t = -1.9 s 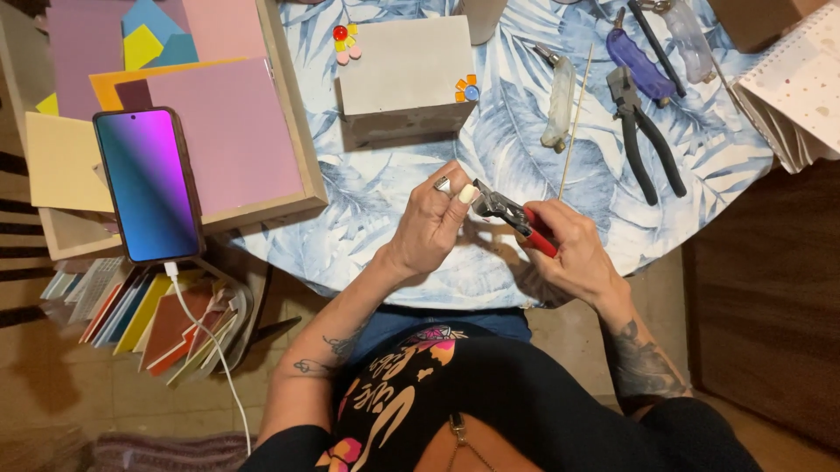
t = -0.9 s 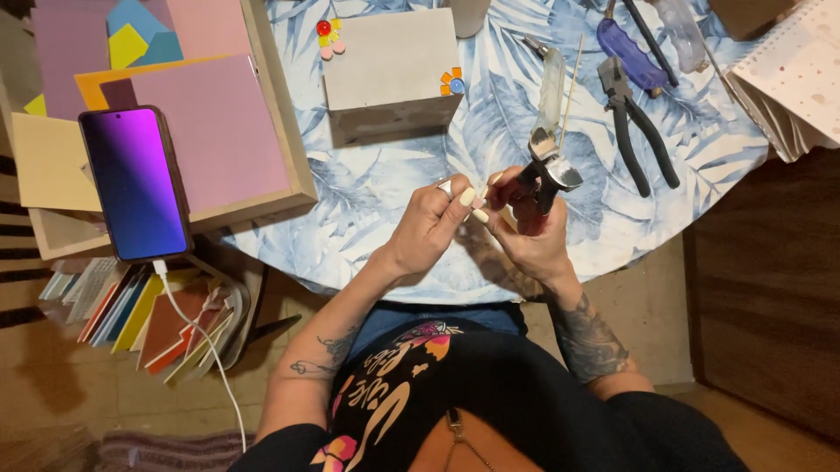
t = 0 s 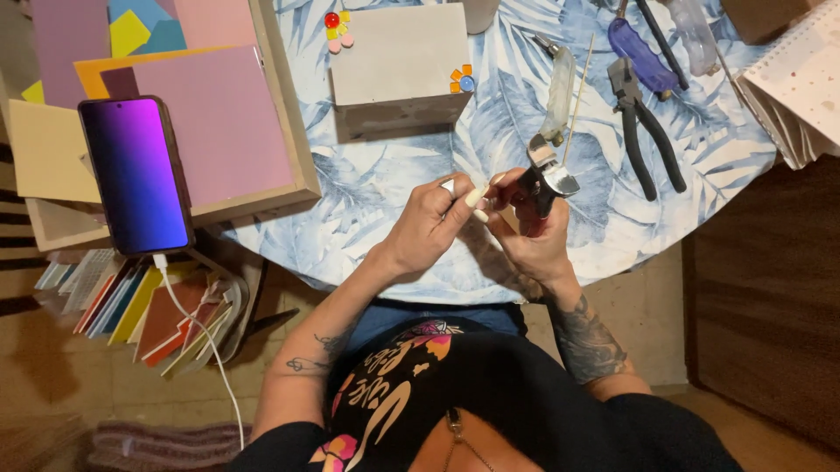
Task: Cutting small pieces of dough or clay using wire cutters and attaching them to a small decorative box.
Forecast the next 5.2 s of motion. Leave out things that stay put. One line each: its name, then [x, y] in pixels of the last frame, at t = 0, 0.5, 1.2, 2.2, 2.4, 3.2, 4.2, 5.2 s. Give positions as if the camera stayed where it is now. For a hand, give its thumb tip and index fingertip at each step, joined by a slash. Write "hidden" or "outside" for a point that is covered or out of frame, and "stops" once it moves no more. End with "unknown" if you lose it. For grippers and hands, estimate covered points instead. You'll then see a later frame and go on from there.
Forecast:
red-handled cutting nippers: [539, 189] [538, 191] [528, 185] [504, 173] stops
small pink petal piece: [482, 202] [476, 204] [457, 196] [449, 169] [428, 148] [355, 25] [355, 13] [354, 13]
left hand: [476, 192]/[475, 215] [459, 192]/[476, 210] [447, 187]/[456, 206] [435, 150]/[444, 167] [409, 132]/[421, 148] [381, 116]/[382, 95] [379, 115]/[379, 107] [373, 113]/[377, 109]
right hand: [479, 209]/[497, 184] [473, 212]/[496, 183] [514, 204]/[537, 171] [461, 176]/[465, 152] [428, 137]/[427, 139] [353, 14]/[349, 8] [358, 9]/outside [351, 2]/outside

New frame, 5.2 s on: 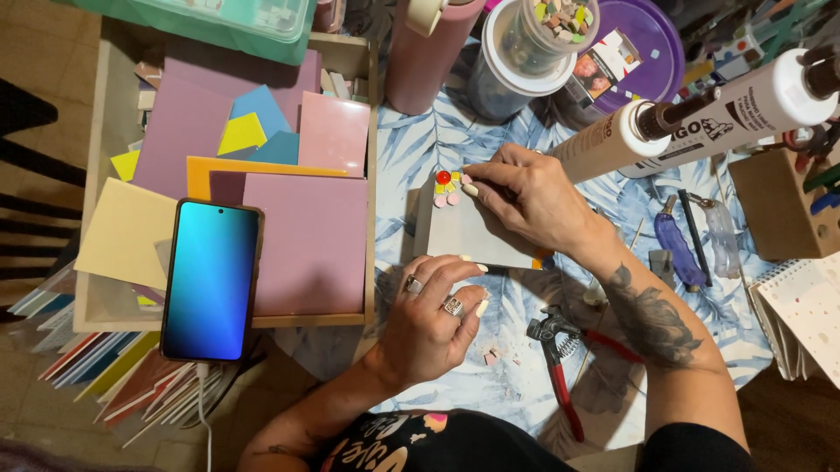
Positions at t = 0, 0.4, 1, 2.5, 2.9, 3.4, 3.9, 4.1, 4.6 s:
red-handled cutting nippers: [560, 351] [560, 351] [575, 350] [604, 385] [616, 375] [599, 400] [575, 389] [566, 389] [574, 377]
small pink piece: [491, 355] [491, 355] [491, 355] [496, 360] [522, 364] [531, 372] [531, 379] [531, 386] [531, 376]
left hand: [478, 300]/[481, 294] [498, 337]/[506, 320] [500, 368]/[508, 350] [497, 361]/[499, 363] [528, 383]/[526, 373] [537, 384]/[537, 379] [538, 401]/[533, 395] [537, 411]/[532, 411] [538, 398]/[524, 408]
right hand: [475, 182]/[464, 170] [551, 245]/[558, 198] [551, 371]/[574, 376] [591, 403]/[603, 381] [558, 393]/[581, 374] [544, 396]/[562, 385] [531, 397]/[551, 393] [533, 403]/[548, 390] [552, 395]/[563, 366]

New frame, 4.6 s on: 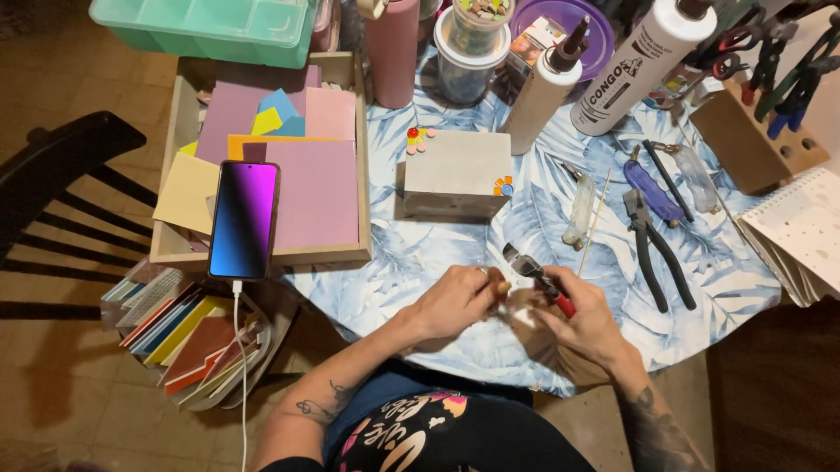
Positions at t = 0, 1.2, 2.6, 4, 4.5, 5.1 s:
small pink piece: [507, 287] [504, 275] [501, 254] stops
left hand: [504, 286]/[497, 303] [502, 269]/[495, 283] [496, 250]/[499, 261] stops
right hand: [532, 308]/[534, 275] [565, 322]/[549, 285] [555, 306]/[543, 264] [552, 301]/[544, 268] [557, 306]/[545, 265] [556, 304]/[544, 275]

